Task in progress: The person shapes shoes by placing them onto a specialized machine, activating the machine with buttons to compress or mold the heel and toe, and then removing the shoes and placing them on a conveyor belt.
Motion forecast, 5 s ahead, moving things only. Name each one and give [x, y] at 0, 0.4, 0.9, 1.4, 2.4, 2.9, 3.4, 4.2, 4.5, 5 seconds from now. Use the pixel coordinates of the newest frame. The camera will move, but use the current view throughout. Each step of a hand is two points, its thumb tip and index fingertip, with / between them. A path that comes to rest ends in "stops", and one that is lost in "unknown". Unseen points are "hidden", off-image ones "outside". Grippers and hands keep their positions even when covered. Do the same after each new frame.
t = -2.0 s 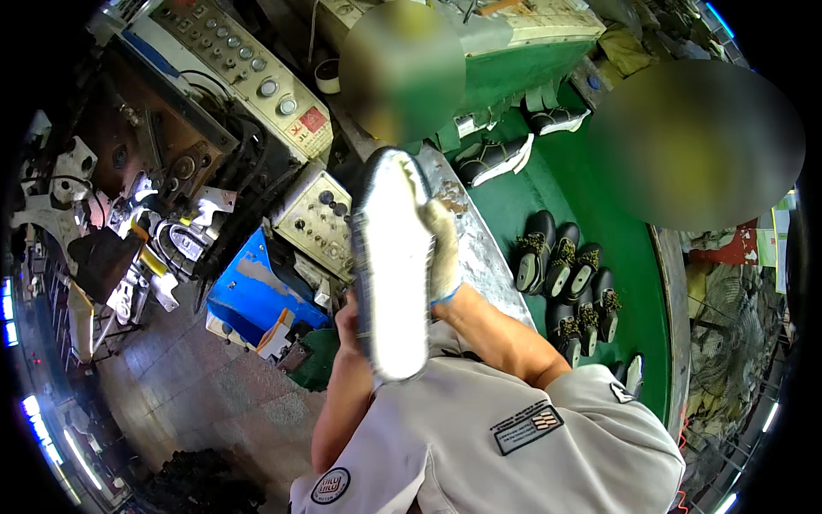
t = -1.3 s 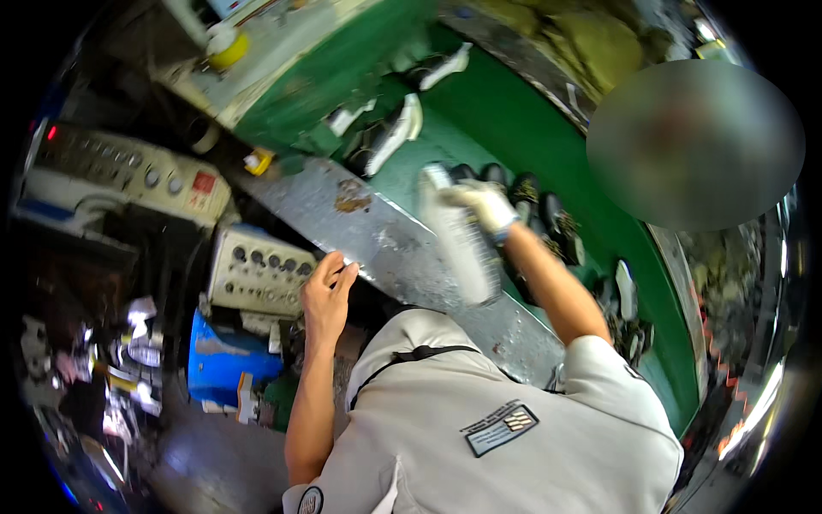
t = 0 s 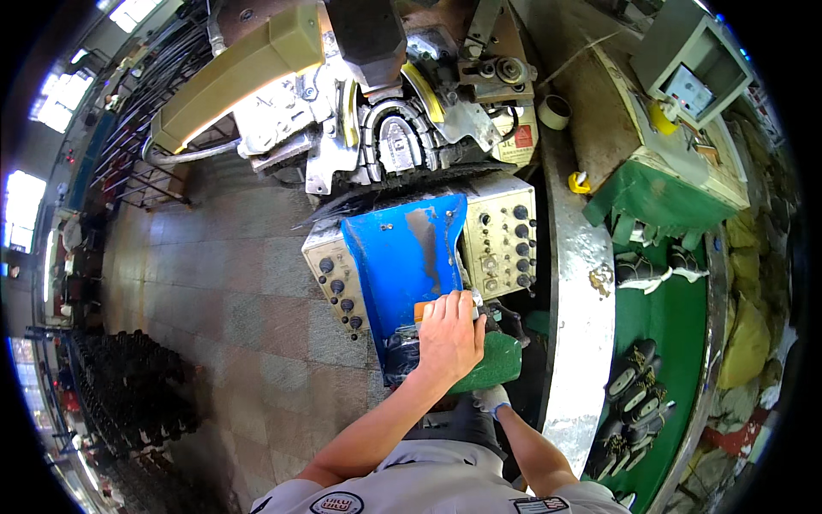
left hand: [481, 320]/[465, 296] [478, 320]/[464, 295] [470, 312]/[461, 301] [451, 315]/[444, 303] [356, 355]/[346, 347] [347, 350]/[340, 346] [336, 339]/[337, 339] [322, 316]/[326, 310] [420, 306]/[407, 299] [423, 297]/[409, 298]
right hand: [474, 393]/[474, 390] [461, 379]/[463, 376] [522, 340]/[521, 344] [517, 324]/[521, 325] [518, 321]/[524, 300] [517, 303]/[523, 298] [523, 291]/[520, 292] [590, 311]/[581, 309] [623, 295]/[619, 309] [646, 308]/[630, 293]

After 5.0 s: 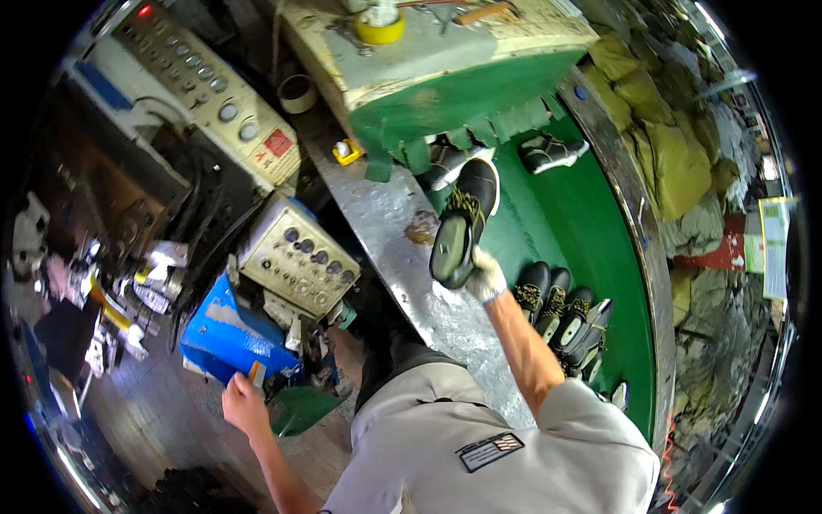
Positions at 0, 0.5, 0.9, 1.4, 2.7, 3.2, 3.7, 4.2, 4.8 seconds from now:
black shoe with yellow laces: [464, 221] [240, 339] [184, 336] [182, 325] [184, 335] [170, 341] [171, 344] [172, 338] [210, 377]
black shoe with yellow laces: [450, 163] [450, 163] [450, 163] [450, 163] [450, 163] [450, 163] [469, 172] [379, 289] [208, 388]
left hand: [238, 375]/[236, 376] [207, 340]/[206, 328] [173, 349]/[170, 340] [173, 339]/[192, 321] [174, 369]/[186, 354] [196, 351]/[177, 355] [199, 352]/[179, 359] [208, 345]/[187, 346] [200, 386]/[185, 369]
right hand: [477, 250]/[457, 236] [261, 312]/[251, 315] [185, 318]/[187, 298] [186, 306]/[188, 297] [248, 288]/[252, 275] [480, 203]/[480, 210] [463, 164]/[466, 172] [426, 250]/[389, 250] [235, 350]/[228, 344]

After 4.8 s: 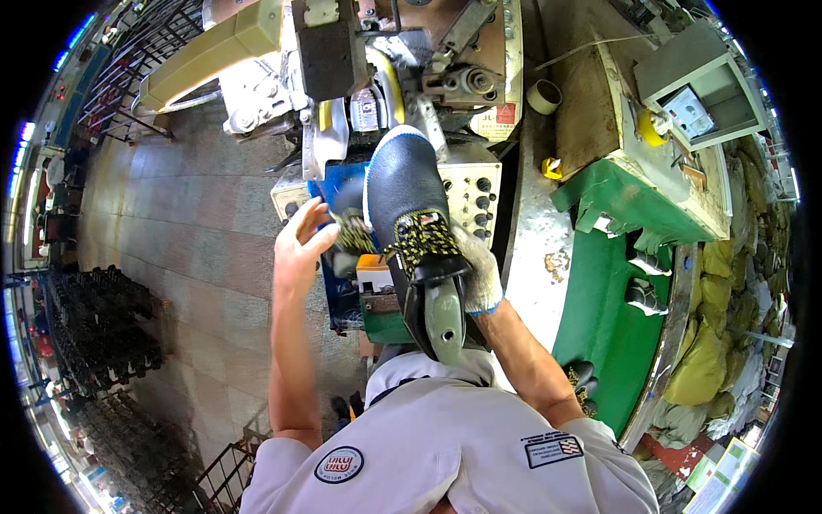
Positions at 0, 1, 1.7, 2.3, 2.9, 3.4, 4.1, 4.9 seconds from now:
black shoe with yellow laces: [417, 238] [366, 156] [366, 157] [367, 158] [366, 170] [364, 156] [364, 155] [362, 174]
left hand: [334, 227]/[317, 199] [336, 161]/[369, 168] [341, 162]/[373, 173] [343, 163]/[370, 171] [345, 182]/[370, 179] [341, 177]/[373, 176] [352, 186]/[373, 177] [380, 293]/[354, 263]
right hand: [459, 230]/[432, 218] [399, 145]/[394, 142] [402, 153]/[388, 158] [404, 151]/[389, 162] [407, 164]/[391, 168] [405, 163]/[390, 161] [406, 164]/[391, 165] [506, 237]/[501, 228]

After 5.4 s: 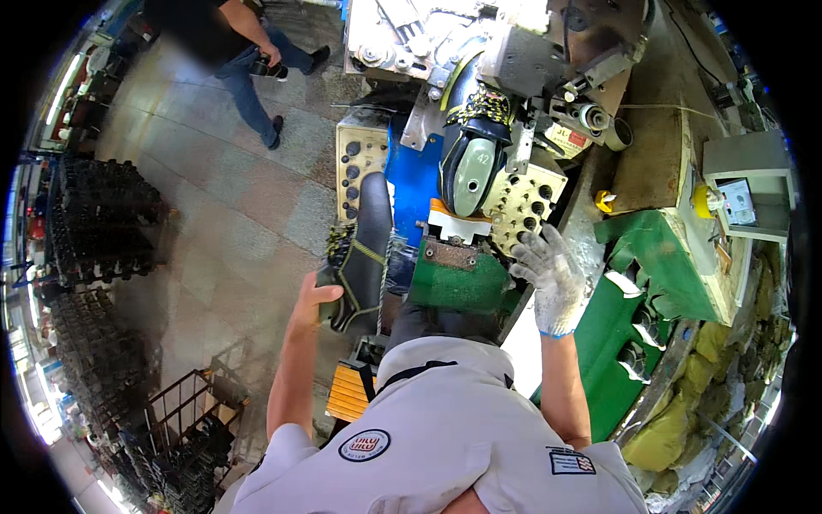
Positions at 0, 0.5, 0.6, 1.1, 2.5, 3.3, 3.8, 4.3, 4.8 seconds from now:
black shoe with yellow laces: [360, 253] [547, 286] [568, 309] [570, 387] [562, 388] stops
black shoe with yellow laces: [625, 279] [625, 279] [625, 279] [625, 279] [567, 260] [467, 129] [468, 125] [473, 122] [475, 123]
left hand: [340, 289]/[350, 269] [516, 259]/[515, 241] [575, 279]/[572, 255] [560, 322]/[560, 308] [581, 214]/[572, 208] [438, 105]/[437, 97] [432, 110]/[461, 122] [437, 111]/[464, 128] [439, 114]/[467, 129]
right hand: [562, 256]/[546, 228] [594, 274]/[573, 242] [613, 301]/[597, 264] [603, 356]/[594, 362] [603, 278]/[583, 254] [502, 128]/[494, 119] [495, 129]/[514, 121] [497, 129]/[492, 129] [496, 132]/[491, 131]

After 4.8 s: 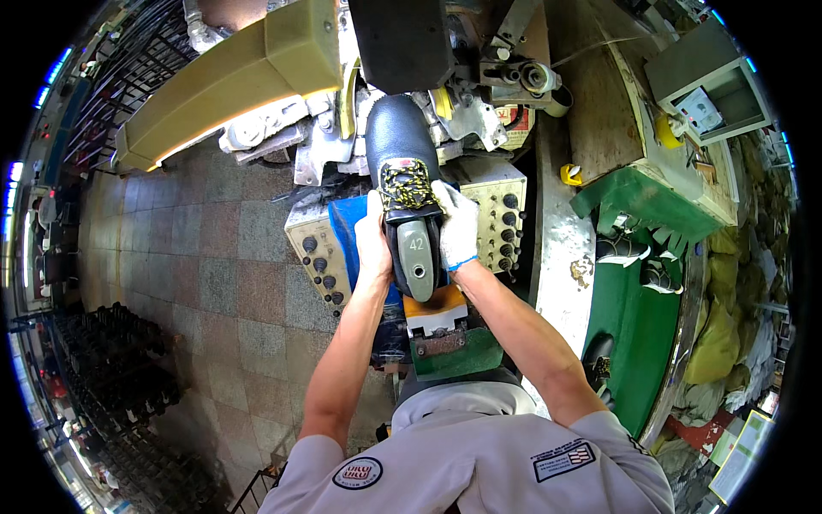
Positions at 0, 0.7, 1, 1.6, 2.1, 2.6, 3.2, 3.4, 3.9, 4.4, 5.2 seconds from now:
black shoe with yellow laces: [488, 255] [488, 255] [389, 299] [463, 394] [588, 339] [615, 384] stops
black shoe with yellow laces: [622, 248] [622, 248] [622, 248] [622, 248] [622, 248] [622, 248] [628, 271] [608, 284] [471, 253] [415, 194] [412, 192]
left hand: [368, 196]/[402, 195] [419, 298]/[395, 281] [426, 303]/[399, 283] [380, 373]/[401, 348] [601, 316]/[589, 305] [551, 314]/[543, 306] [530, 307]/[525, 300] [560, 253]/[547, 237] [411, 226]/[396, 207] [380, 202]/[392, 196] [380, 197]/[405, 195]
right hand: [432, 186]/[427, 180] [544, 258]/[533, 249] [543, 270]/[535, 259] [529, 312]/[459, 284] [627, 332]/[615, 298] [623, 329]/[628, 338] [622, 287]/[610, 272] [617, 294]/[594, 275] [494, 238]/[469, 221] [441, 186]/[429, 169] [437, 188]/[423, 188]

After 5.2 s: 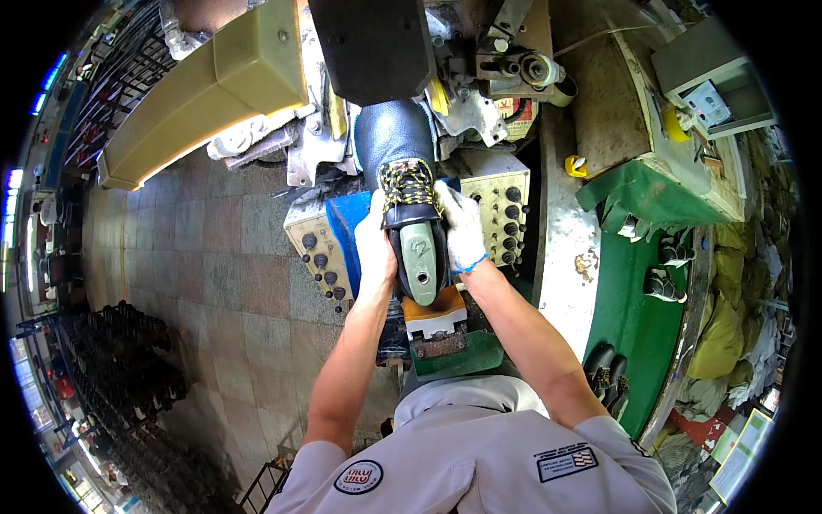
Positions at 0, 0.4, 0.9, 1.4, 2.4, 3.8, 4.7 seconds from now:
black shoe with yellow laces: hidden hidden [395, 271] [399, 269] [402, 341] [643, 387] hidden
black shoe with yellow laces: [406, 195] [406, 200] [404, 225] [404, 225] [404, 225] [404, 225] hidden
black shoe with yellow laces: hidden hidden [627, 236] [627, 236] [627, 236] [632, 248] [425, 222]
left hand: [375, 197]/[402, 194] [376, 199]/[402, 198] [405, 290]/[383, 282] [417, 297]/[391, 283] [421, 407]/[364, 393] [370, 317]/[365, 314] [378, 224]/[352, 205]
right hand: [435, 187]/[421, 185] [436, 184]/[421, 187] [528, 242]/[511, 230] [541, 271]/[529, 255] [460, 368]/[452, 308] [621, 257]/[611, 246] [454, 208]/[433, 187]

